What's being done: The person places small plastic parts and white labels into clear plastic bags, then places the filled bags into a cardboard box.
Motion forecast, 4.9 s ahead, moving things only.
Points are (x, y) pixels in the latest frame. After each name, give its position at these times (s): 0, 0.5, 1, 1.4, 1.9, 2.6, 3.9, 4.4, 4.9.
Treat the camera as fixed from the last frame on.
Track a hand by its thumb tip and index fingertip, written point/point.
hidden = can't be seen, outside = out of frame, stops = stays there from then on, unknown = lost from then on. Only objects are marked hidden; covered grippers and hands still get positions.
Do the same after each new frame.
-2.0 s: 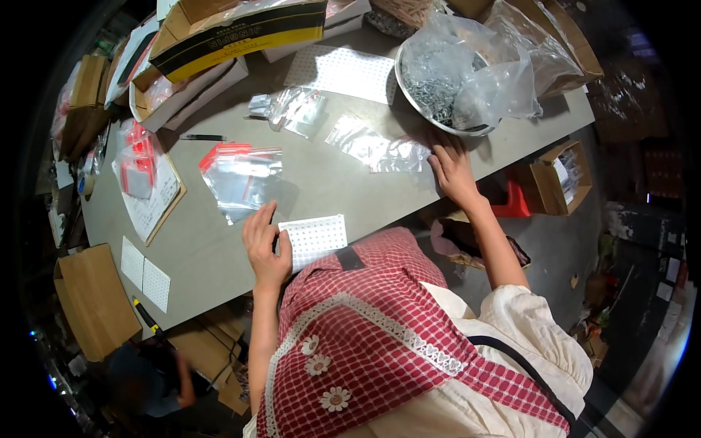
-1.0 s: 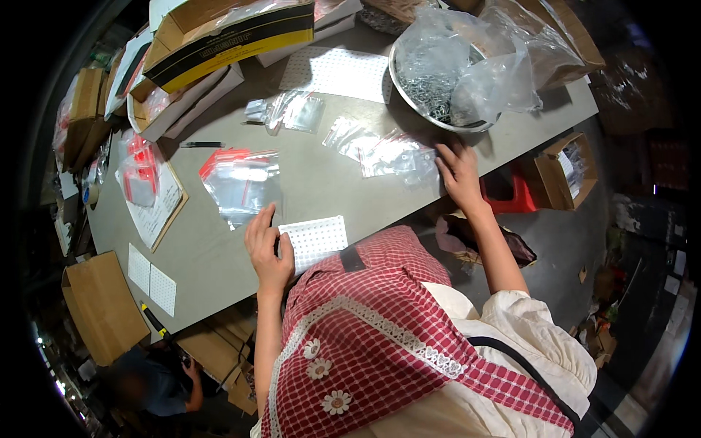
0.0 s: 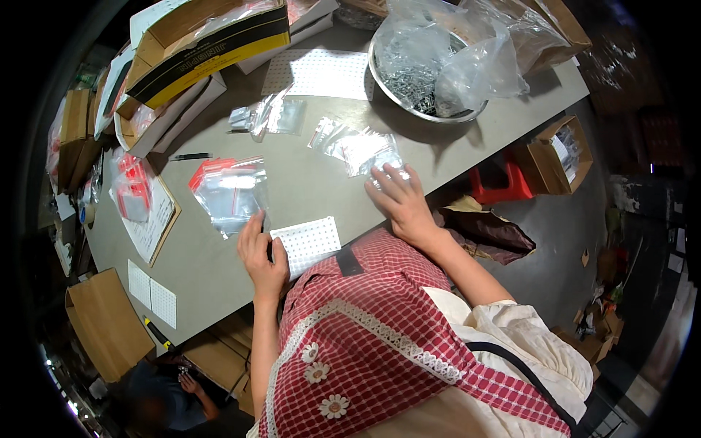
bunch of clear zip bags: (357, 148) (352, 146) (352, 146) (352, 146) (350, 147) (349, 142) (330, 174) (221, 21) (222, 22)
small bunch of clear zip bags: hidden (331, 189) (319, 180) (307, 187) (295, 201) stops
right hand: (391, 206)/(367, 185) (355, 222)/(340, 196) (337, 221)/(312, 200) (333, 223)/(298, 210) (380, 180)/(383, 136) (381, 151)/(380, 144) (351, 166)/(337, 152) (253, 30)/(228, 26) (294, 85)/(291, 77)

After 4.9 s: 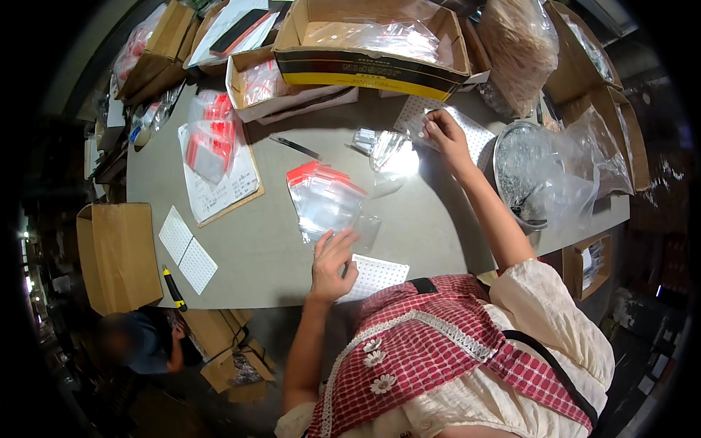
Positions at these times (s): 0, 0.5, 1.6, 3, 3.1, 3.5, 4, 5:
few clear zip bags: (394, 157) (402, 166) (393, 163) (390, 153) (403, 115) hidden hidden hidden
left hand: (350, 262)/(346, 265) (351, 261)/(347, 263) (352, 262)/(348, 264) (354, 256)/(351, 257) (353, 254)/(351, 254) (354, 248)/(354, 246) (354, 243)/(356, 237) (353, 248)/(352, 248)
right hand: (420, 131)/(419, 121) (429, 163)/(426, 159) (406, 126)/(401, 114) (409, 150)/(409, 146) (434, 106)/(429, 103) (442, 48)/(429, 31) (398, 236)/(367, 226) (405, 264)/(405, 255)

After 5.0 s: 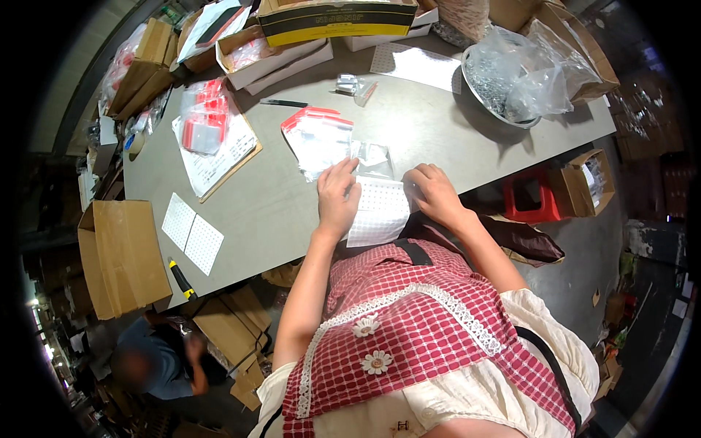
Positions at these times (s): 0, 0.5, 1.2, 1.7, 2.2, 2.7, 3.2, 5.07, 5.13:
white sheet of small round labels: (379, 211) (379, 211) (384, 209) (397, 217) (413, 211) (395, 216) (418, 209) (320, 199) (319, 191)
small bunch of clear zip bags: (375, 159) (375, 159) (364, 153) (382, 151) (368, 158) (372, 160) (385, 147) (374, 8) outside
left hand: (356, 184)/(355, 185) (357, 186)/(356, 185) (362, 190)/(358, 191) (367, 204)/(363, 201) (388, 199)/(384, 197) (368, 205)/(364, 202) (393, 194)/(386, 192) (273, 199)/(273, 201) (280, 198)/(280, 201)
right hand: (411, 189)/(409, 180) (418, 197)/(410, 189) (379, 154)/(379, 149) (397, 147)/(407, 140) (370, 158)/(365, 150) (394, 167)/(392, 163) (417, 140)/(413, 135) (389, 12)/(385, 13) outside

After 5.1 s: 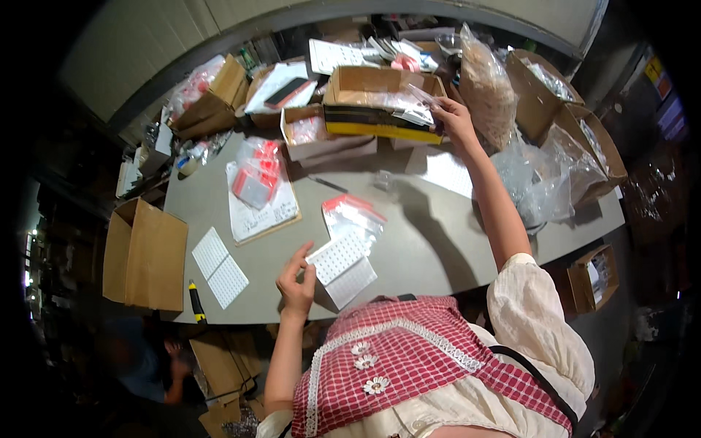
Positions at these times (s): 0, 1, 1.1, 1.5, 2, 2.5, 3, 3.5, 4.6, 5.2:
white sheet of small round labels: (343, 268) (364, 274) (369, 274) (360, 273) (362, 288) (351, 299) (396, 305) (403, 311) (406, 309) (412, 296)
left hand: (309, 265)/(308, 268) (353, 260)/(346, 254) (355, 261)/(350, 258) (348, 255)/(347, 251) (346, 268)/(344, 267) (333, 274)/(329, 282) (398, 282)/(395, 275) (401, 286)/(397, 282) (401, 286)/(398, 283) (405, 279)/(400, 275)
right hand: (431, 105)/(425, 106) (378, 261)/(377, 246) (383, 257)/(387, 250) (380, 258)/(384, 251) (379, 264)/(372, 257) (371, 230)/(375, 225) (420, 237)/(431, 226) (403, 242)/(406, 233) (411, 239)/(419, 187) (413, 254)/(413, 229)

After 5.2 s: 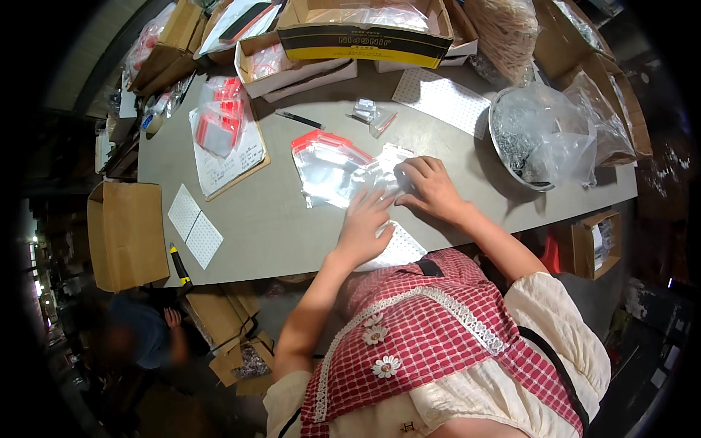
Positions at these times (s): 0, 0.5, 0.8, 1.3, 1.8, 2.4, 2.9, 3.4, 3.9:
white sheet of small round labels: (399, 247) (356, 242) (353, 232) (348, 240) (339, 248) (360, 241) (381, 240) (372, 235) (394, 246)
bunch of clear zip bags: (386, 172) (408, 74) (405, 8) hidden hidden hidden hidden hidden hidden
left hand: (390, 227)/(385, 223) (326, 233)/(327, 223) (318, 223)/(317, 214) (321, 225)/(320, 224) (320, 220)/(314, 230) (335, 213)/(336, 212) (365, 204)/(360, 209) (355, 205)/(351, 207) (382, 217)/(377, 213)
right hand: (401, 198)/(402, 168) (419, 80)/(413, 74) (418, 23)/(413, 4) (363, 218)/(364, 209) (371, 217)/(372, 207) (404, 169)/(418, 162) (388, 208)/(384, 197) (380, 185)/(378, 177) (403, 163)/(413, 157)

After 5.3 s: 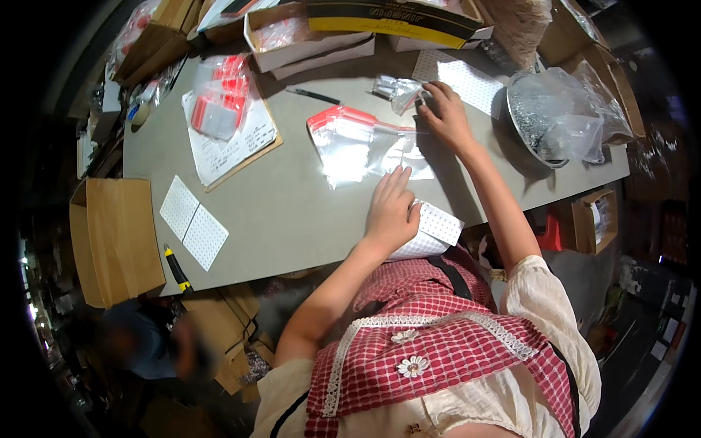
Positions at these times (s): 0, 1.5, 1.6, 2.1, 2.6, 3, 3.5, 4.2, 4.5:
white sheet of small round labels: (429, 231) (434, 227) (433, 228) (424, 223) (388, 218) (387, 215) stops
bunch of clear zip bags: (401, 151) (398, 137) (399, 136) (396, 127) outside outside (353, 64) outside outside
single clear zip bag: hidden hidden hidden hidden hidden hidden (338, 86) (310, 29) (336, 27)
left hand: (416, 205)/(408, 206) (419, 204)/(411, 202) (418, 204)/(410, 202) (399, 207)/(401, 197) (353, 208)/(350, 210) (352, 207)/(350, 203) (319, 87)/(313, 72) (271, 21)/(284, 25) (296, 18)/(302, 26)
right hand: (419, 109)/(422, 88) (414, 157)/(407, 133) (410, 166)/(405, 129) (403, 148)/(404, 131) outside outside (384, 58)/(376, 50) outside (352, 11)/(339, 8)

